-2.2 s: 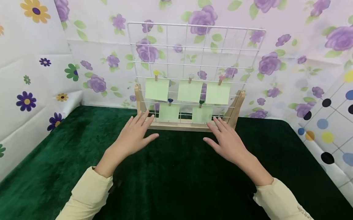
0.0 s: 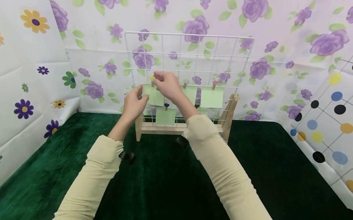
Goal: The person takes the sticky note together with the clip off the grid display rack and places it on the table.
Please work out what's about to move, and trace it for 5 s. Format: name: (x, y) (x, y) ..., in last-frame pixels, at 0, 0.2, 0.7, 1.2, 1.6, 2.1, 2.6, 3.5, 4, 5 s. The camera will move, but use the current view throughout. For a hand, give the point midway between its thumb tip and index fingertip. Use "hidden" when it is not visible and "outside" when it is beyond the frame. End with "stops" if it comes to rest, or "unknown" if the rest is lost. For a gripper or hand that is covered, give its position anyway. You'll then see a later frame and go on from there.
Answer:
light green sticky note: (153, 95) (153, 95) (154, 96) (154, 97) (154, 96) (154, 97) (155, 99) (151, 106) (149, 113) (138, 135)
yellow heart clip: (152, 81) (153, 81) (153, 81) (153, 82) (153, 82) (153, 81) (153, 80) (153, 85) (166, 97) (196, 127)
left hand: (144, 90) (143, 90) (143, 91) (142, 90) (143, 91) (144, 90) (143, 93) (139, 98) (138, 104) (134, 123)
right hand: (152, 77) (151, 77) (149, 78) (148, 79) (149, 79) (149, 78) (149, 77) (150, 85) (162, 96) (192, 125)

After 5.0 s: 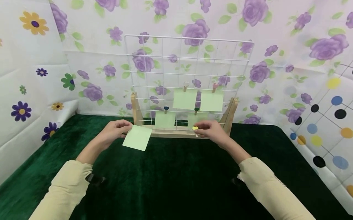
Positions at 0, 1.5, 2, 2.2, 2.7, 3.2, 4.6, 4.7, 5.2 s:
light green sticky note: (137, 137) (113, 149) (113, 151) (113, 151) (113, 152) (113, 155) stops
yellow heart clip: (196, 130) (243, 153) stops
left hand: (133, 126) (111, 139) (108, 142) (107, 142) (106, 143) (106, 140) (136, 131) (139, 130) (152, 119)
right hand: (192, 128) (238, 149) (240, 149) (239, 149) (239, 149) (240, 147) (231, 133) (230, 133) (223, 120)

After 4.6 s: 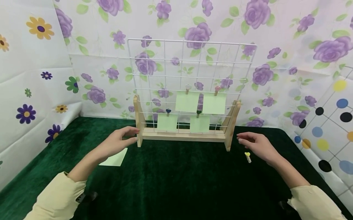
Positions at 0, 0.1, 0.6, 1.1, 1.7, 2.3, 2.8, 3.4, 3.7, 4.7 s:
left hand: (138, 133) (141, 132) (155, 122) (165, 110) (168, 101) (170, 97) (174, 96) (176, 96) stops
right hand: (234, 136) (232, 135) (226, 123) (214, 109) (203, 98) (195, 91) (189, 86) (184, 86) stops

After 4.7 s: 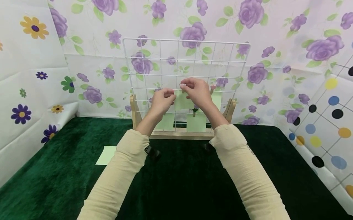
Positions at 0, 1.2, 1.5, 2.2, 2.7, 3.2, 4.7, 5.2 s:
light green sticky note: (184, 101) (183, 103) (183, 103) (180, 103) (176, 107) (172, 114) (149, 144) (141, 149)
white heart clip: (183, 87) (183, 88) (182, 88) (181, 84) (181, 88) (184, 99) (215, 133) (235, 141)
left hand: (174, 95) (174, 94) (174, 95) (173, 95) (167, 98) (163, 105) (141, 134) (135, 137)
right hand: (178, 86) (179, 84) (178, 83) (178, 80) (177, 86) (180, 98) (211, 131) (230, 138)

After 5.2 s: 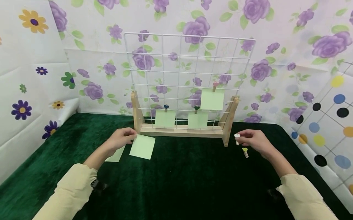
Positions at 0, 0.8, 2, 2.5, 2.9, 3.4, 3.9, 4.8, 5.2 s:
light green sticky note: (142, 147) (138, 149) (135, 152) stops
white heart clip: (237, 139) (253, 148) (252, 152) stops
left hand: (137, 135) (130, 138) (129, 143) (129, 144) (128, 139) (134, 136) (141, 131) (161, 117) (178, 110)
right hand: (232, 136) (247, 145) (246, 148) (246, 148) (247, 146) (249, 141) (249, 133) (244, 109) (236, 99)

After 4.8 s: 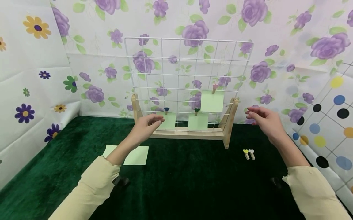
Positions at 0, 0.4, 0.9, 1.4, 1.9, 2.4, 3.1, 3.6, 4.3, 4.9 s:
left hand: (161, 119) (178, 112) (192, 105) (198, 100) (201, 97) (200, 96) (203, 96) (204, 93) stops
right hand: (244, 110) (236, 100) (226, 92) (222, 86) (212, 85) (209, 85) (209, 86) (208, 86) (208, 86) (208, 83)

